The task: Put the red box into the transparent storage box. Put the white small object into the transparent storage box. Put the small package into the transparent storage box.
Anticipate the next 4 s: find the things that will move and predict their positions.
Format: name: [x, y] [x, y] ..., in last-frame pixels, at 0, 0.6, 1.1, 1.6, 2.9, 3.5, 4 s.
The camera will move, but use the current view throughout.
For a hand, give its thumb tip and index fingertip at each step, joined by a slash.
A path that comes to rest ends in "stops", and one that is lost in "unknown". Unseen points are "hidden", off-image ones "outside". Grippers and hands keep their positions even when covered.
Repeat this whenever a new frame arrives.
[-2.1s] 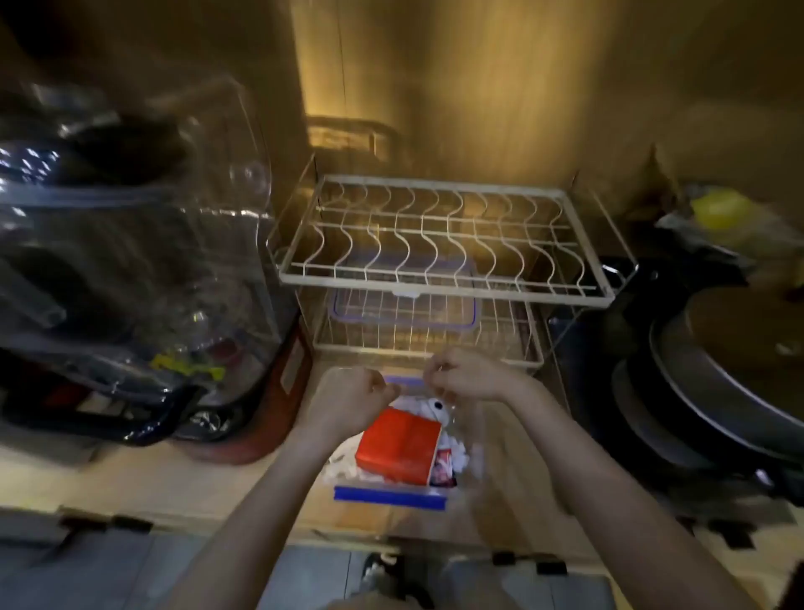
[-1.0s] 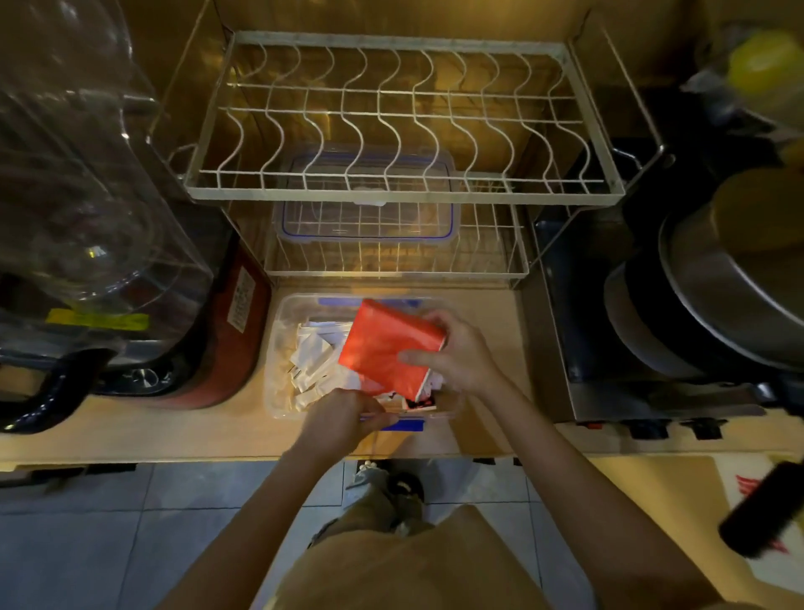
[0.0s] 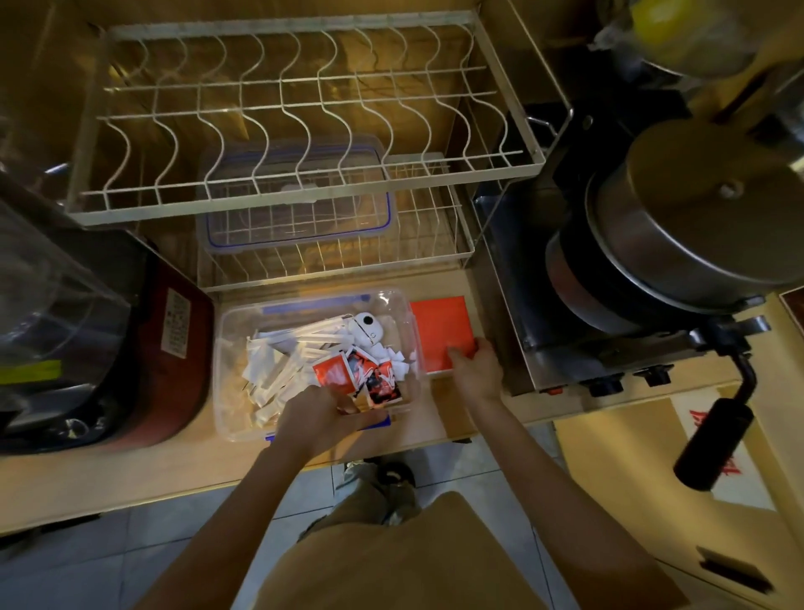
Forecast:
white oval gadget with black dot: [366, 327] [366, 327] [366, 322] [378, 306] hidden [451, 342] [451, 342]
white charger plug: [397, 366] hidden hidden [345, 325] [446, 304] stops
red and black sachets: [358, 376] [358, 376] [358, 376] [358, 376] [358, 376] [339, 368] [323, 364]
left hand: [389, 409]/[366, 404] [289, 373]/[284, 347] [263, 387]/[279, 337] [328, 331]/[339, 302] [383, 307]/[403, 306] [342, 378]/[327, 345] [312, 361]/[317, 352]
right hand: [453, 346]/[464, 341] [364, 325]/[360, 308] [362, 337]/[374, 312] [377, 312]/[388, 286] [430, 314]/[419, 299] [363, 377]/[370, 351] [363, 358]/[362, 358]

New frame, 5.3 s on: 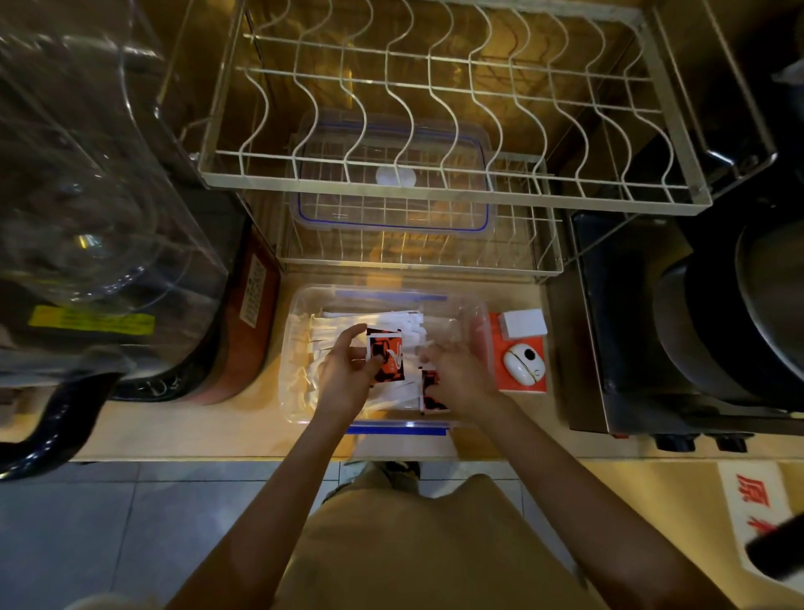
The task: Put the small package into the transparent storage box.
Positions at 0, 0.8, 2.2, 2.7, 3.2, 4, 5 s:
red and black sachets: [386, 357] [401, 358] [398, 357] [455, 333] [475, 345] [461, 367] [451, 384]
left hand: [379, 355]/[365, 323] [387, 361]/[389, 341] [392, 361]/[396, 345] [415, 372]/[417, 349] [457, 375]/[453, 352] [448, 369]/[459, 342] [466, 395]/[460, 396]
right hand: [436, 380]/[419, 355] [409, 342]/[407, 326] [408, 360]/[396, 345] [464, 337]/[458, 325] [482, 353]/[479, 337] [471, 364]/[468, 351] [484, 367]/[488, 361]

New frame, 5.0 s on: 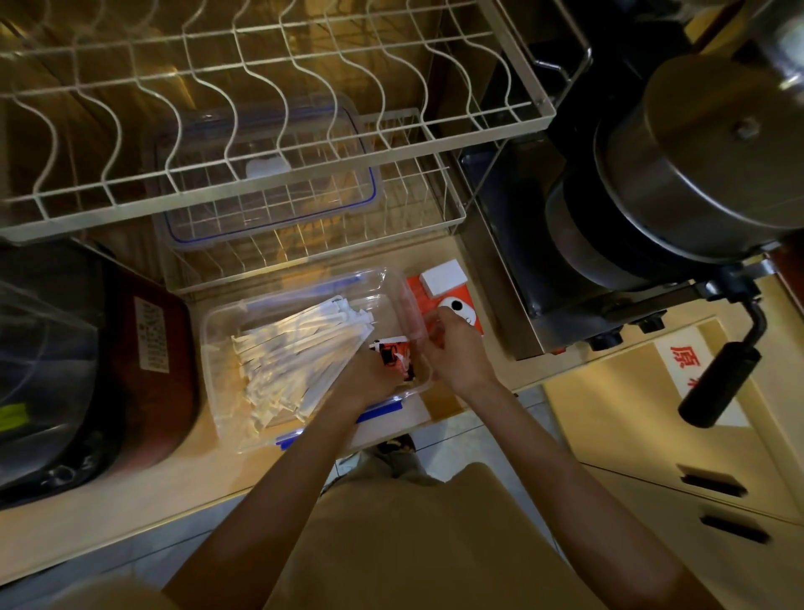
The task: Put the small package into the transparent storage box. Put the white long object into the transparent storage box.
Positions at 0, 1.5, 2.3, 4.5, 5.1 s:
red and black sachets: [393, 358] [378, 350] stops
bunch of white wrapped sticks: [298, 360] [319, 343] [327, 340] [320, 331] [331, 331]
left hand: [408, 364]/[405, 366] [322, 399]/[276, 311] [297, 342]/[295, 322] unknown
right hand: [416, 332]/[419, 325] [326, 367]/[317, 364] [344, 345]/[335, 352] [283, 344]/[277, 315] [296, 345]/[291, 324]

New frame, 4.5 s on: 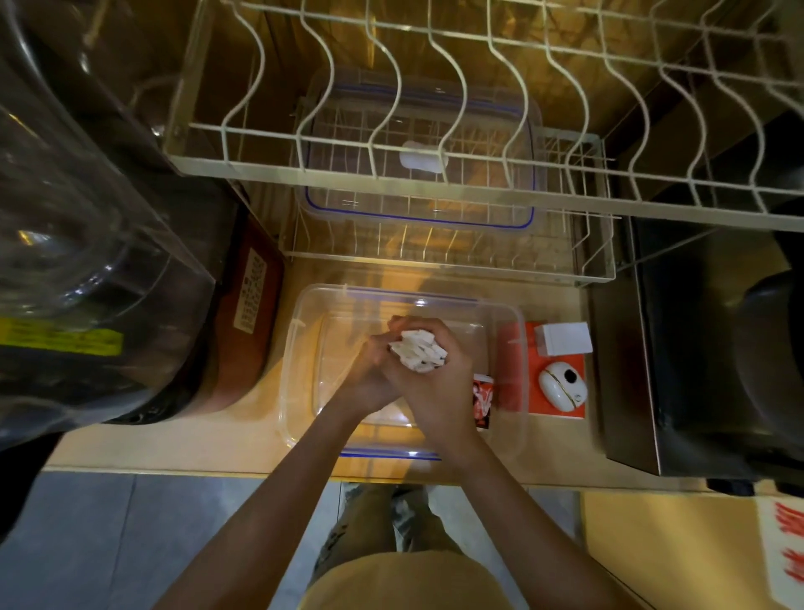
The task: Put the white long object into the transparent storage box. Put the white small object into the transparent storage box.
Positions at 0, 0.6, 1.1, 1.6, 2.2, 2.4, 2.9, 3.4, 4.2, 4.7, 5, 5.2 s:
red and black sachets: [481, 401] [481, 401] [481, 401] [481, 401] [481, 401] [481, 401] [459, 392] hidden hidden hidden [471, 406] [471, 406]
bunch of white wrapped sticks: [417, 351] [422, 350] [404, 362] [383, 396] [380, 388] [378, 396] [395, 407] [392, 400] [394, 399] [394, 399] [392, 406] [392, 406]
right hand: [379, 353]/[389, 324] [386, 355]/[395, 336] [418, 379]/[429, 326] [382, 418]/[378, 376] [400, 388]/[383, 351] [388, 396]/[368, 374] [449, 362]/[432, 400] [432, 352]/[414, 382] [433, 359]/[421, 385] [435, 371]/[425, 403] [468, 383]/[454, 379] [533, 383]/[535, 375]

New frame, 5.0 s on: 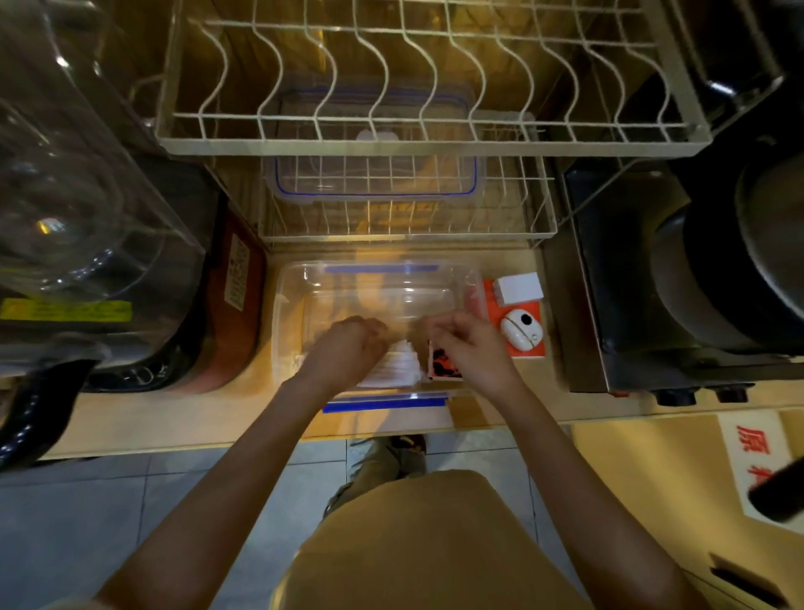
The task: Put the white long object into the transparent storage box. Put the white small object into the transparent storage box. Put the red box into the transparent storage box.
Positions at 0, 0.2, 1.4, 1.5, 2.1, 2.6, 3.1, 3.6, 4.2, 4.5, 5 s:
red box: [509, 317] [509, 317] [509, 317] [509, 317] [509, 317] [509, 317] [509, 317] [509, 317] [515, 320] [505, 322] [543, 315]
white oval gadget with black dot: [520, 330] [521, 328] [529, 318] [539, 311] [443, 302] [412, 305] [425, 299] [441, 296] hidden hidden hidden
white charger plug: [518, 288] [518, 288] [526, 279] [521, 271] [396, 299] [389, 305] [396, 303] [408, 302] hidden hidden hidden
left hand: [386, 341]/[389, 333] [445, 309]/[455, 300] [526, 293]/[527, 278] [524, 290]/[528, 265] [423, 317]/[392, 286] [415, 311]/[383, 283] [395, 310]/[382, 293] [405, 313]/[395, 293] [540, 283]/[533, 278] [516, 291]/[506, 279] [555, 280]/[557, 260]
right hand: [432, 329]/[420, 327] [485, 319]/[483, 310] [519, 320]/[545, 295] [528, 310]/[557, 285] [444, 281]/[457, 281] [416, 284]/[436, 294] [421, 325]/[418, 296] [418, 325]/[430, 293] [553, 340]/[567, 326] [531, 369]/[535, 364] [567, 352]/[565, 343]

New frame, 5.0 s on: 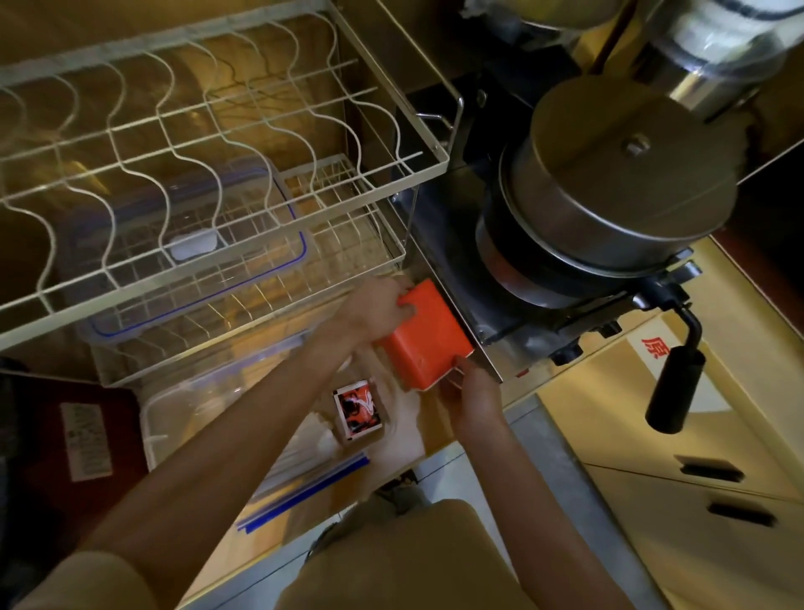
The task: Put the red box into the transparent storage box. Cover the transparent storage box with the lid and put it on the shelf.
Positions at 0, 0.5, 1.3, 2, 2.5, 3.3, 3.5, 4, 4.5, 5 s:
red box: [423, 335] [314, 328] [234, 416] [235, 418] [237, 418] [230, 421] stops
left hand: [415, 302]/[414, 280] [278, 323]/[256, 289] [226, 444]/[153, 427] [223, 463]/[194, 412] [221, 462]/[199, 412] [263, 457]/[257, 427] [275, 454]/[269, 425] [268, 453]/[262, 422] [155, 337]/[132, 308] [161, 333]/[160, 300]
right hand: [453, 362]/[447, 356] [355, 320]/[346, 320] [270, 405]/[260, 384] [271, 416]/[259, 397] [306, 431]/[297, 427] [340, 410]/[323, 418] [332, 433]/[319, 438] [325, 423]/[308, 430] [289, 294]/[273, 285] [300, 294]/[269, 258]

